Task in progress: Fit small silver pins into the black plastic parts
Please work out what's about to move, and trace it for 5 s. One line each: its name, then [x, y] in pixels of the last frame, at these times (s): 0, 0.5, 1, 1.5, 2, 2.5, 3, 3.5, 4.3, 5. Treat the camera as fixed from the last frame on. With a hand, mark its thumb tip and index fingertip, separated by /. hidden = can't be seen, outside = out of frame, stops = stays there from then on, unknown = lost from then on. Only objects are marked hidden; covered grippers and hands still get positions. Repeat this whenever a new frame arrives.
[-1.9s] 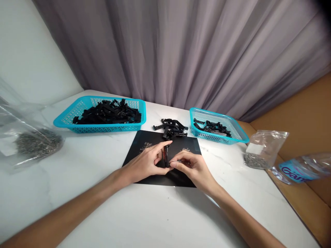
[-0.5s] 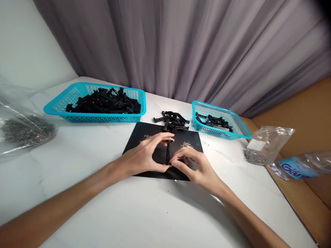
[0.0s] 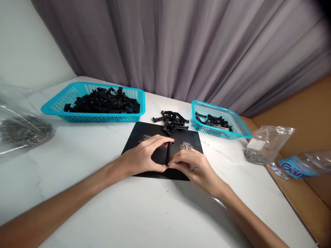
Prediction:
black plastic part: [168, 154] [171, 156] [167, 149] [167, 147] [164, 148] [167, 148] [167, 151] [167, 153] [168, 156] [171, 159]
thin silver metal tool: hidden hidden hidden [180, 155] [177, 156] [199, 137] hidden hidden hidden hidden
left hand: [166, 164]/[175, 143] [166, 161]/[177, 146] [171, 160]/[173, 137] [169, 159]/[172, 137] [165, 157]/[170, 137] [170, 161]/[170, 139] [169, 163]/[170, 141] [169, 165]/[171, 143] [170, 167]/[173, 146] [174, 175]/[175, 149]
right hand: [172, 164]/[169, 168] [169, 166]/[172, 167] [196, 137]/[191, 152] [183, 150]/[179, 156] [179, 154]/[172, 158] [196, 141]/[189, 139] [189, 156]/[182, 152] [188, 149]/[183, 152] [190, 147]/[187, 149] [187, 153]/[183, 154]

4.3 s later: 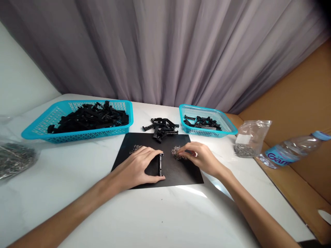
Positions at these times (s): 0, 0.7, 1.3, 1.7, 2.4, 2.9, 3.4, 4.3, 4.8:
left hand: [164, 176]/[165, 154] [168, 183]/[167, 157] [167, 185]/[167, 157] [168, 186]/[165, 157] [168, 184]/[166, 158] [168, 185]/[165, 159] [169, 183]/[166, 160] stops
right hand: [181, 153]/[179, 155] [178, 160]/[175, 161] [174, 158]/[170, 157] [170, 155]/[169, 156] [167, 158]/[166, 160] [166, 159]/[165, 160] [169, 159]/[166, 162] [172, 158]/[168, 161] [170, 161]/[164, 161]

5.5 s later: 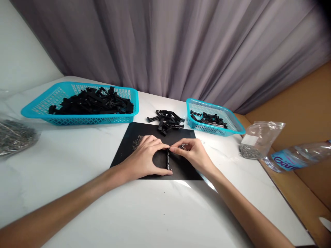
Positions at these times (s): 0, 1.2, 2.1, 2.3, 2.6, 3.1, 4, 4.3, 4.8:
black plastic part: [168, 159] [168, 159] [167, 153] [169, 146] [215, 118] hidden hidden hidden hidden
black plastic part: hidden hidden hidden hidden hidden hidden [168, 123] [149, 131] [130, 119]
left hand: [172, 174]/[170, 149] [172, 174]/[171, 149] [168, 167]/[168, 147] [168, 160]/[165, 140] [161, 127]/[161, 120] [164, 129]/[169, 119] [165, 128]/[166, 111] [149, 126]/[149, 127] [138, 120]/[128, 127]
right hand: [169, 148]/[171, 149] [180, 141]/[178, 147] [169, 152]/[171, 154] [173, 148]/[172, 146] [214, 115]/[211, 116] [177, 129]/[173, 126] [175, 129]/[171, 126] [152, 137]/[153, 129] [138, 152]/[138, 143]

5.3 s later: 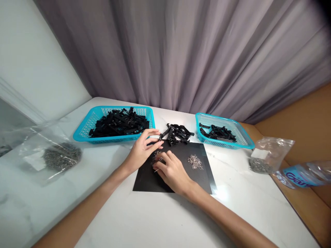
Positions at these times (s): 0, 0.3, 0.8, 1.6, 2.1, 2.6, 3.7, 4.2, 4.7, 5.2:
black plastic part: [154, 141] [160, 143] [156, 142] [157, 142] [158, 142] [159, 144] [173, 156] [173, 158] [175, 158] [176, 163]
thin silver metal tool: [157, 170] hidden hidden hidden [168, 177] [176, 179] hidden hidden [188, 165] [185, 171]
left hand: [162, 142]/[160, 133] [166, 145]/[165, 141] [162, 139]/[158, 138] [156, 132]/[160, 137] [164, 140]/[168, 141] [167, 145]/[167, 144] [178, 170]/[175, 145] [179, 169]/[177, 147] [179, 170]/[178, 148] [179, 171]/[182, 153]
right hand: [155, 166]/[153, 164] [155, 171]/[152, 162] [157, 169]/[154, 162] [153, 175]/[151, 163] [161, 175]/[156, 166] [171, 168]/[169, 169] [184, 162]/[180, 164] [185, 162]/[183, 165] [183, 167]/[183, 163] [183, 171]/[180, 166]

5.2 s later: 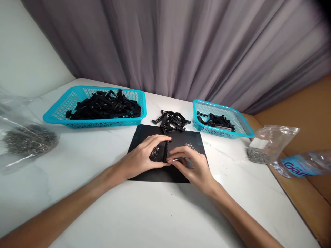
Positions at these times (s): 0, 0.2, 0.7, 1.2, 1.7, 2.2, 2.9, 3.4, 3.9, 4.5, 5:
black plastic part: [165, 152] [166, 153] [168, 157] [169, 158] [163, 151] [164, 151] [162, 152] [162, 146] [163, 145] [164, 146] [169, 153]
thin silver metal tool: [175, 160] [174, 166] [178, 159] [179, 156] [179, 158] [176, 158] [173, 161] [206, 133] [190, 145] [202, 141] [197, 145]
left hand: [168, 161]/[173, 141] [167, 161]/[174, 143] [167, 163]/[176, 147] [168, 166]/[173, 147] [167, 165]/[166, 141] [166, 162]/[166, 140] [164, 161]/[166, 141] [169, 157]/[165, 137] [170, 156]/[166, 136] [170, 158]/[167, 136] [174, 165]/[173, 143]
right hand: [172, 160]/[170, 155] [173, 164]/[166, 160] [168, 168]/[179, 158] [168, 172]/[175, 158] [182, 152]/[176, 160] [178, 154]/[172, 159] [175, 158]/[167, 162] [206, 134]/[197, 141] [187, 151]/[181, 149] [195, 140]/[193, 140] [192, 144]/[188, 145]

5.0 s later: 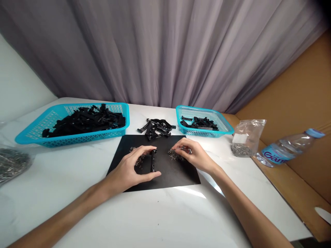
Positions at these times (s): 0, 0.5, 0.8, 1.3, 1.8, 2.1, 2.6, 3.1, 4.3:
black plastic part: [153, 161] [154, 162] [154, 163] [155, 164] [157, 165] [157, 166] [157, 167] stops
thin silver metal tool: [181, 149] [181, 148] [183, 148] [182, 149] [176, 155] [172, 156] [170, 157] [169, 159] [165, 163]
left hand: [159, 172]/[157, 150] [159, 173]/[157, 151] [160, 175]/[158, 153] [160, 177]/[159, 153] [162, 181]/[159, 155] stops
right hand: [175, 149]/[172, 151] [180, 148]/[176, 151] [178, 150]/[176, 150] [176, 152]/[175, 153] [168, 158]/[170, 158] [163, 157]/[162, 157] [160, 157]/[157, 156] [160, 158]/[156, 158] [164, 160]/[156, 160]

